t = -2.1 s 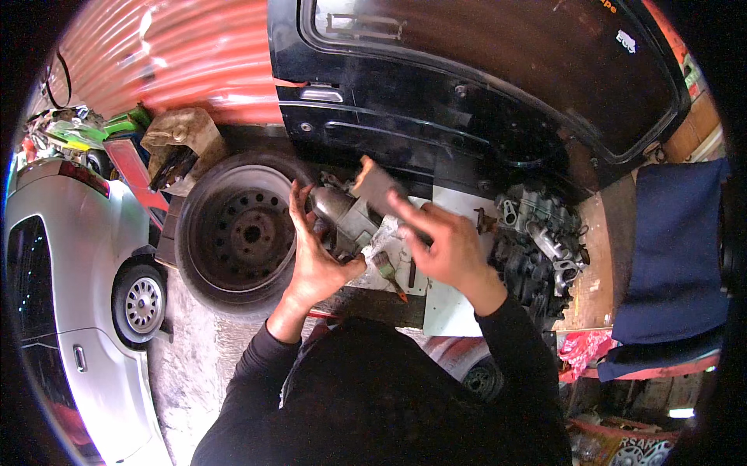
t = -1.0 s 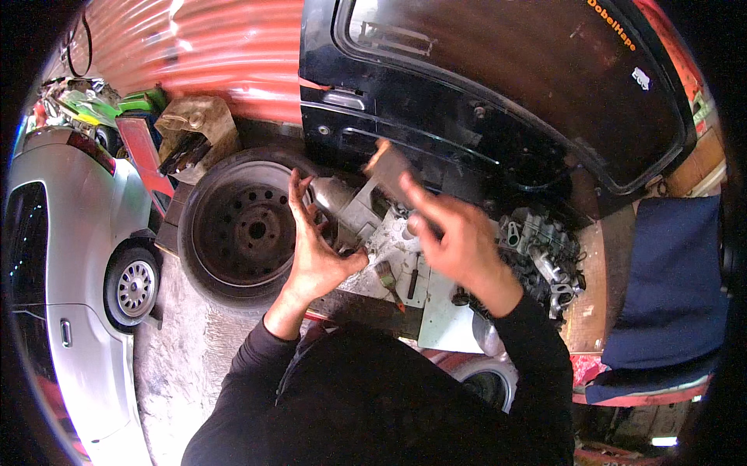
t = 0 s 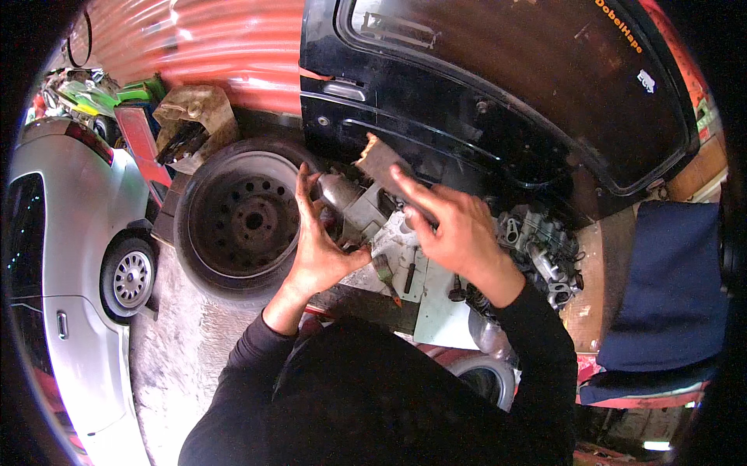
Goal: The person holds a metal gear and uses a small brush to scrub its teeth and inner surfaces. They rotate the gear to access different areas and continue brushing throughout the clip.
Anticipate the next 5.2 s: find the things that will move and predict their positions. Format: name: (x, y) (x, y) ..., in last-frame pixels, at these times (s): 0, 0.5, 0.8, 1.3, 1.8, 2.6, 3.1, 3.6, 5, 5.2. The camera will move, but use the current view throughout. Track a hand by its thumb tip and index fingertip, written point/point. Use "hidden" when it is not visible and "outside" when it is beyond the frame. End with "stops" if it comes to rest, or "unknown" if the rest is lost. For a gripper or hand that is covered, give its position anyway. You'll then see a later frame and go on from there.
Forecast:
gray cast metal housing: (354, 203) (338, 191) (350, 201) (353, 203) (350, 205) (363, 230) (386, 246) (381, 246) (335, 234) (329, 244)
wide wooden scrub brush: (389, 170) (354, 217) (389, 163) (399, 200) (404, 207) (448, 201) (409, 279) (392, 284) (392, 235) (378, 235)
left hand: (369, 248)/(302, 166) (368, 247)/(299, 165) (365, 244)/(294, 162) (364, 246)/(300, 160) (350, 255)/(294, 167) (360, 281)/(307, 183) (362, 263)/(329, 174) (349, 271)/(354, 241) (344, 256)/(333, 226) (356, 265)/(339, 230)
right hand: (413, 206)/(391, 165) (398, 243)/(370, 208) (412, 203)/(394, 159) (423, 242)/(408, 199) (414, 251)/(409, 201) (426, 254)/(452, 188) (417, 243)/(402, 233) (411, 251)/(397, 244) (400, 271)/(396, 233) (396, 277)/(386, 239)

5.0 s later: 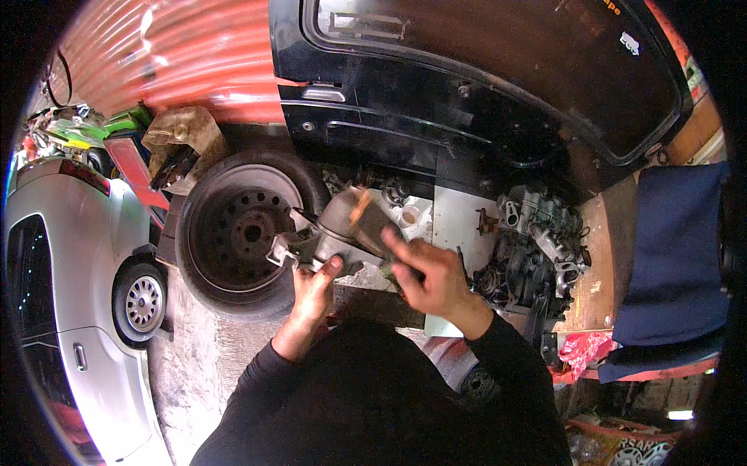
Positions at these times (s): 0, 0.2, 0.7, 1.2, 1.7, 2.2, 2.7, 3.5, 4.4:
gray cast metal housing: (327, 235) (322, 246) (335, 218) (331, 224) (331, 208) (327, 213) (350, 236) (369, 256) (378, 273)
wide wooden scrub brush: (379, 231) (365, 232) (380, 187) (362, 198) (393, 177) (376, 194) (383, 214) (405, 228) (414, 262)
left hand: (337, 256)/(324, 227) (350, 264)/(331, 231) (336, 243)/(321, 193) (335, 240)/(322, 189) (337, 232)/(311, 186) (307, 212)/(341, 201) (339, 230)/(360, 222) (364, 246)/(381, 238) (370, 275)/(375, 273)
right hand: (393, 266)/(383, 229) (390, 272)/(374, 236) (381, 233)/(374, 194) (388, 229)/(381, 187) (402, 212)/(397, 176) (389, 238)/(380, 207) (402, 243)/(394, 211) (423, 261)/(422, 231) (411, 275)/(425, 260)

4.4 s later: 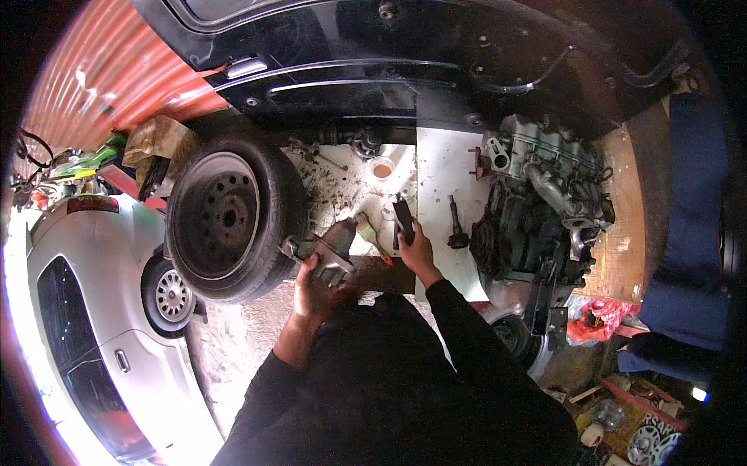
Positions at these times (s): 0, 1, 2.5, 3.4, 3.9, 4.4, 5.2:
gray cast metal housing: (328, 249) (411, 184) (403, 142) stops
wide wooden scrub brush: (404, 219) (380, 218) stops
metal gear on a shaft: (458, 238) (458, 238) (459, 220) (376, 257) (323, 240) (278, 236) (277, 248)
small thin wire brush: (399, 226) (399, 226) (399, 226) (399, 226) (399, 226) (399, 226) (415, 205)
left hand: (314, 255)/(331, 247) (375, 242)/(360, 203) (337, 278)/(335, 265) (363, 276)/(376, 242) (344, 268)/(342, 260) (294, 249)/(289, 236) (292, 264)/(288, 244)
right hand: (399, 236)/(415, 216) (426, 188)/(436, 182) (452, 240)/(462, 222) (365, 272)/(373, 240) (415, 223)/(422, 217) (393, 238)/(400, 228) (411, 216)/(415, 210)

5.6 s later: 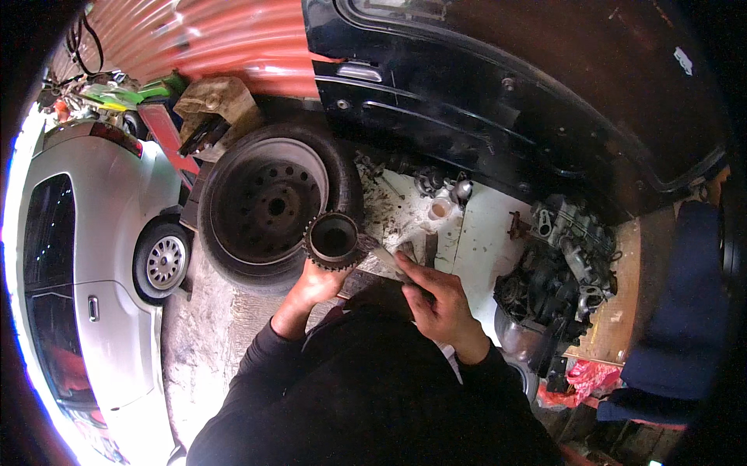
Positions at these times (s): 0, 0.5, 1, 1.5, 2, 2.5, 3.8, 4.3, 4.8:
metal gear on a shaft: (334, 240) (347, 243) (352, 256) (353, 259) (354, 246) (355, 247) (356, 233) (367, 233) (364, 244)
small thin wire brush: (391, 262) (389, 256) (359, 266) (355, 271) (364, 262) (369, 284) (396, 276) (409, 264) (371, 282)
left hand: (357, 263)/(362, 244) (357, 267)/(360, 242) (366, 269)/(364, 243) (359, 272)/(354, 254) (347, 254)/(346, 229) (361, 257)/(362, 232) (349, 236)/(346, 210) (361, 240)/(361, 214) (365, 252)/(366, 229)
right hand: (409, 286)/(403, 248) (418, 281)/(401, 244) (415, 293)/(384, 257) (413, 285)/(383, 253) (416, 280)/(386, 253) (417, 302)/(387, 277) (466, 291)/(398, 265) (469, 278)/(416, 251) (446, 290)/(396, 266)

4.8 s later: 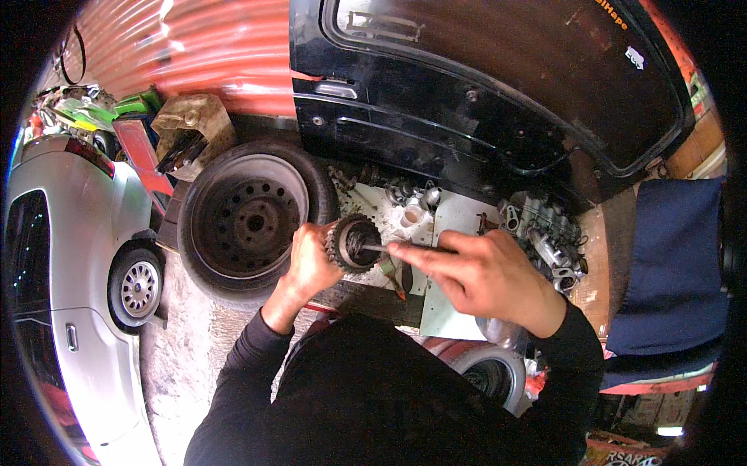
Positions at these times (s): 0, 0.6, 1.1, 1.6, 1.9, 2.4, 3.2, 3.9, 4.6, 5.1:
metal gear on a shaft: (354, 243) (341, 247) (344, 251) (351, 248) (345, 248) (351, 243) (351, 232) (345, 224) (332, 205) (307, 194)
small thin wire brush: (394, 248) (378, 238) (367, 251) (389, 261) (393, 266) (406, 244) (406, 219) (392, 229) (391, 217) (345, 229)
left hand: (356, 252)/(355, 229) (351, 260)/(353, 239) (365, 279)/(369, 256) (360, 265)/(364, 243) (348, 265)/(349, 242) (342, 252)/(341, 231) (337, 244)/(335, 233) (336, 241)/(336, 233) (353, 227)/(352, 225) (331, 218)/(329, 225)
right hand: (440, 269)/(397, 250) (422, 262)/(376, 237) (411, 273)/(368, 249) (433, 277)/(392, 251) (435, 280)/(394, 252) (441, 265)/(401, 248) (434, 248)/(403, 226) (426, 244)/(395, 224) (412, 240)/(388, 213) (378, 246)/(360, 217)

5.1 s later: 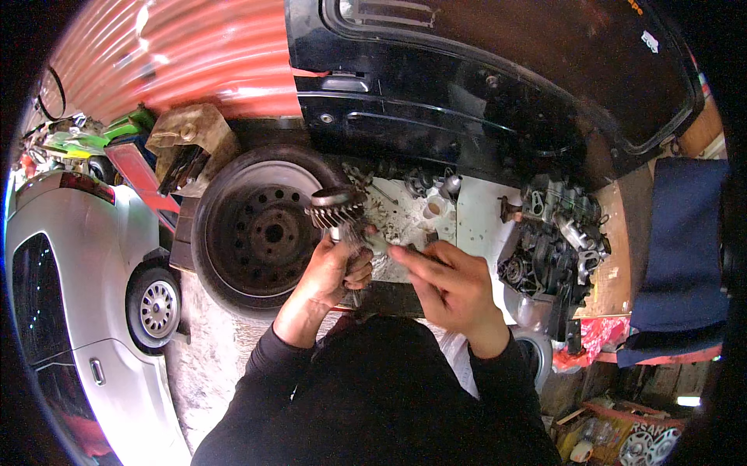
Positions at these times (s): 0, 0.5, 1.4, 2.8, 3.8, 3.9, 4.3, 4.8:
metal gear on a shaft: (336, 209) (353, 215) (366, 220) (354, 221) (363, 213) (364, 208) (369, 210) (383, 207)
small thin wire brush: (388, 247) (447, 217) (408, 253) (438, 241) (454, 227) (410, 245) (417, 230) (443, 244)
left hand: (366, 232)/(364, 240) (388, 238)/(374, 256) (404, 240)/(403, 250) (390, 235)/(389, 252) (392, 240)/(390, 240) (391, 240)/(390, 238) (395, 243)/(392, 241) (381, 235)/(379, 228)
right hand: (423, 260)/(405, 234) (454, 235)/(442, 211) (451, 256)/(433, 237) (449, 252)/(436, 229) (455, 242)/(444, 221) (443, 253)/(430, 230) (442, 250)/(427, 226) (449, 261)/(440, 235)

